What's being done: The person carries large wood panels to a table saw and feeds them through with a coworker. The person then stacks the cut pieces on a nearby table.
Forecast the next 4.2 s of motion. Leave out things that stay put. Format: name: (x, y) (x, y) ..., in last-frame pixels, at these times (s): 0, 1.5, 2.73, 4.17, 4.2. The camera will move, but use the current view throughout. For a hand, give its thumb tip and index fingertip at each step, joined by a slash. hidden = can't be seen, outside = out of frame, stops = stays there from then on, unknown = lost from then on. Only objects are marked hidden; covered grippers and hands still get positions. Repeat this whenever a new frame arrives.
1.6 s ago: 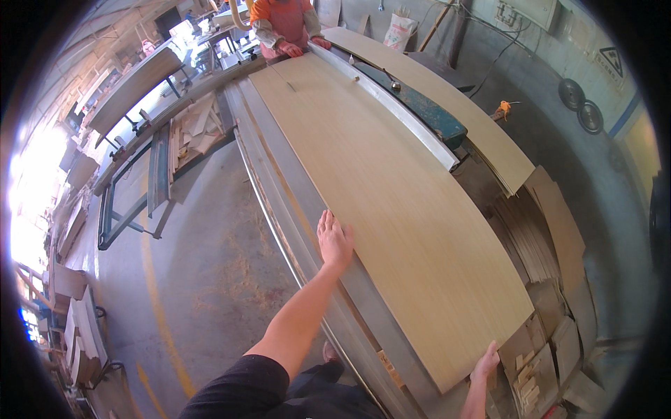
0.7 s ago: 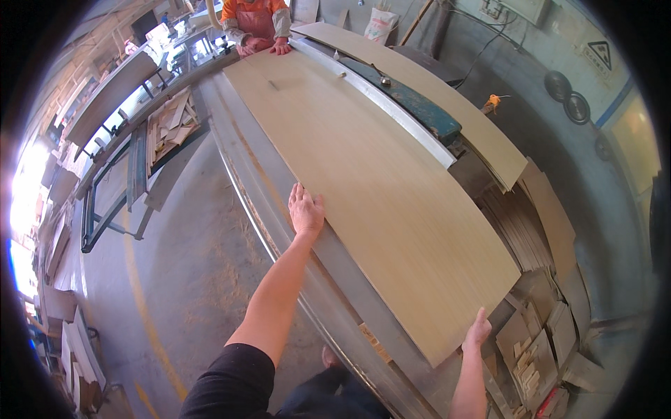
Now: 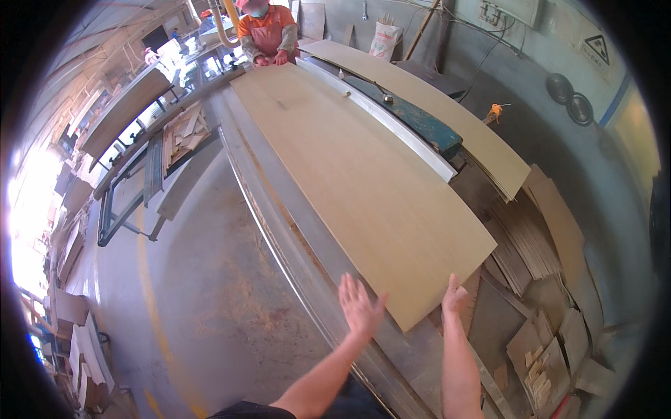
large light wood panel: (351, 162) (293, 130) (279, 111) (278, 85) (275, 82)
left hand: (382, 292)/(355, 277) (332, 235)/(305, 208) (292, 175)/(271, 160) (265, 135)/(257, 126) (265, 135)/(256, 126)
right hand: (452, 272)/(450, 294) (408, 187)/(399, 179) (365, 141)/(349, 139) (326, 106)/(313, 106) (323, 104)/(311, 104)

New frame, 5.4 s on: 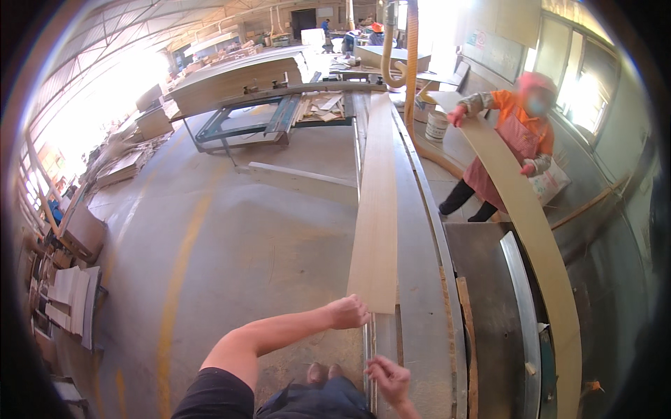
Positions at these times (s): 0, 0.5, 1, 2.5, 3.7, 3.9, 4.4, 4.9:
long narrow light wood strip: (377, 204) (340, 232) (270, 266) (86, 285) (54, 283) (64, 298) (64, 295) (60, 291)
left hand: (359, 318)/(356, 316) (302, 373)/(303, 367) (230, 331)/(224, 333) (85, 360)/(82, 362) (83, 329)/(88, 334) (85, 319)/(90, 325) (88, 309)/(91, 314) (78, 302)/(81, 305)
right hand: (376, 365)/(376, 355) (350, 310)/(347, 312) (274, 323)/(270, 325) (109, 262)/(112, 259) (60, 287)/(65, 285) (78, 299)/(84, 292) (87, 294)/(91, 298) (79, 290)/(81, 292)

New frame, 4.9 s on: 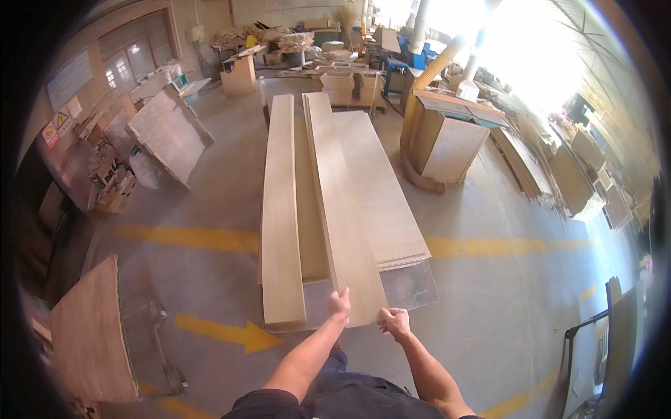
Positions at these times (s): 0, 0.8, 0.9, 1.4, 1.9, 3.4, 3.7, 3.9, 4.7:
left hand: (348, 286)/(344, 298) (349, 297)/(335, 309) (348, 297)/(336, 309) (349, 301)/(337, 311) (343, 315)/(326, 320) outside outside outside outside
right hand: (382, 309)/(380, 317) (367, 297)/(372, 300) (362, 297)/(365, 299) (363, 299)/(366, 300) (365, 296)/(372, 299) (213, 399)/(213, 392) outside outside outside

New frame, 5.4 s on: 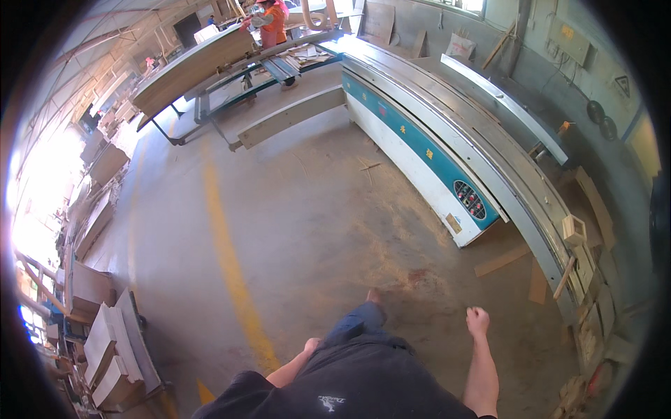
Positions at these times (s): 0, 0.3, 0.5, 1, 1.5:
left hand: (332, 337)/(328, 339) (369, 288)/(361, 295) (397, 232)/(389, 238) (390, 247)/(386, 258) (410, 286)/(412, 297)
right hand: (473, 313)/(475, 320) (457, 291)/(461, 293) (473, 294)/(474, 294) (491, 191)/(493, 186) (483, 159)/(481, 145)

